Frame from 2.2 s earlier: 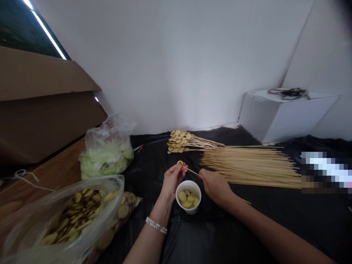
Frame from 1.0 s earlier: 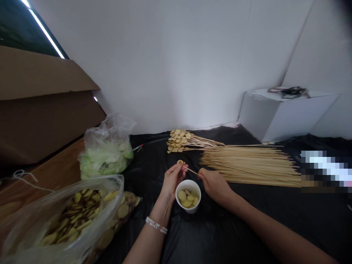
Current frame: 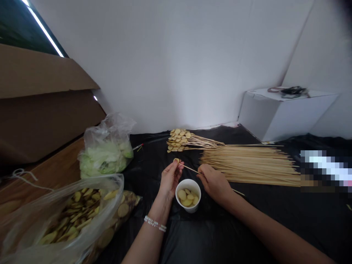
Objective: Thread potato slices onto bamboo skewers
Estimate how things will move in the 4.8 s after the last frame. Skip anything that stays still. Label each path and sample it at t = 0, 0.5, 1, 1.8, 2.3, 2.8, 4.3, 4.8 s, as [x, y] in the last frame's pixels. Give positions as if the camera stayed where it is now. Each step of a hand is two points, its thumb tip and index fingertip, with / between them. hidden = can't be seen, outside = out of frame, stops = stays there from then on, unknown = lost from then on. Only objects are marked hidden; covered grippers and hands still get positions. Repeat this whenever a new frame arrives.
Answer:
bamboo skewer: [212, 179] [212, 181] [213, 180] [213, 181] [211, 178] [211, 184] [207, 183] [204, 179]
right hand: [199, 174]/[199, 175] [200, 173]/[199, 180] [200, 173]/[201, 177] [201, 174]/[200, 180] [200, 173]/[200, 176] [199, 176]/[199, 184] [196, 175]/[196, 181] [197, 175]/[196, 181]

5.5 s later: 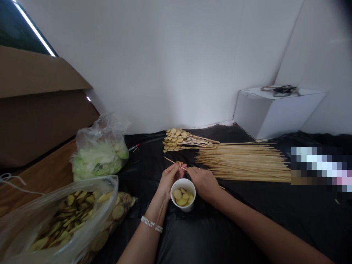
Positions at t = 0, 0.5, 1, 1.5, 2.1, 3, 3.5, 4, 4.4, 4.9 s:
bamboo skewer: [195, 174] [198, 175] [201, 174] [209, 167] [202, 171] [203, 173] [203, 174] [206, 171] stops
round potato slice: [179, 165] [184, 164] [188, 159] [196, 152] [189, 159] [190, 158] [191, 157] [193, 156] [193, 157] [192, 159]
wedge-shaped potato slice: hidden hidden hidden hidden hidden [183, 165] [185, 165] [183, 164] [188, 167] [177, 159]
white paper cup of potato slices: [183, 195] [183, 195] [189, 185] [194, 171] [193, 175] [188, 183] stops
left hand: [181, 163]/[182, 164] [182, 163]/[184, 164] [181, 164]/[184, 166] [192, 174]/[191, 172] [195, 179]/[198, 171] [179, 161]/[182, 165] [181, 162]/[184, 165] [180, 162]/[182, 163] [187, 166]/[186, 164] [176, 161]/[175, 156]
right hand: [189, 175]/[188, 176] [191, 170]/[191, 177] [192, 176]/[192, 175] [202, 164]/[199, 162] [198, 169]/[194, 169] [194, 173]/[193, 172] [191, 166]/[196, 174] [191, 171]/[190, 169] [193, 168]/[191, 170] [194, 165]/[193, 169]

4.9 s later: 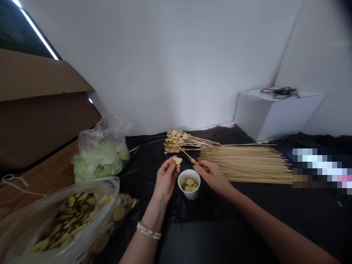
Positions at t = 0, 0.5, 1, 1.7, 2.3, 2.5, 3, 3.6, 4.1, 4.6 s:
round potato slice: [193, 161] [191, 162] [189, 168] stops
wedge-shaped potato slice: [178, 161] [170, 159] [165, 160] [166, 160] [167, 160] [167, 160] [167, 160] [168, 160] stops
left hand: [177, 162]/[176, 157] [171, 163]/[169, 159] [166, 161]/[166, 160] [167, 161]/[165, 160] [167, 161]/[166, 161] [166, 161]/[166, 159] [166, 161]/[167, 159] [168, 161]/[168, 159] [170, 162]/[170, 160] [171, 162]/[171, 161]
right hand: [195, 166]/[194, 170] [197, 167]/[196, 170] [198, 170]/[194, 172] [199, 170]/[195, 171] [201, 169]/[197, 169] [200, 168]/[197, 169] [201, 167]/[198, 170] [202, 168]/[200, 172] stops

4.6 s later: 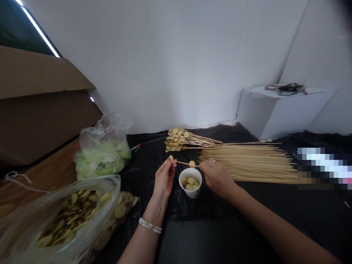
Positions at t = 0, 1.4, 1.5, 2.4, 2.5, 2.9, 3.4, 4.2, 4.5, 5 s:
wedge-shaped potato slice: [171, 158] [172, 148] [171, 149] [169, 158] [169, 158] [168, 158] [169, 158] [170, 159] stops
white paper cup of potato slices: [190, 183] [194, 195] stops
left hand: [172, 160]/[172, 159] [184, 164]/[196, 174] [175, 159]/[182, 163] [169, 160]/[168, 159] [169, 160]/[168, 158] [168, 159]/[167, 158] [169, 160]/[168, 159] [171, 160]/[170, 160] stops

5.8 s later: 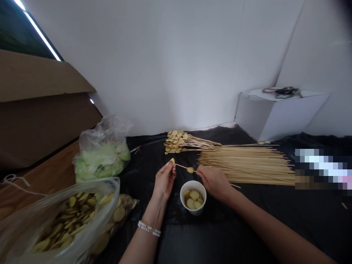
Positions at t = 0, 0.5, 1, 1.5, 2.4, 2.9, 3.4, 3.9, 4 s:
wedge-shaped potato slice: [173, 161] [174, 161] [176, 163] [181, 164] [180, 163] [181, 165] [181, 166] [185, 166] [186, 163]
left hand: [173, 163]/[173, 162] [175, 163]/[175, 162] [178, 164]/[177, 163] [183, 165]/[183, 164] [181, 164]/[182, 164] [180, 164]/[181, 165] [182, 164]/[183, 165] [186, 165]/[187, 167] [186, 165]/[187, 168]

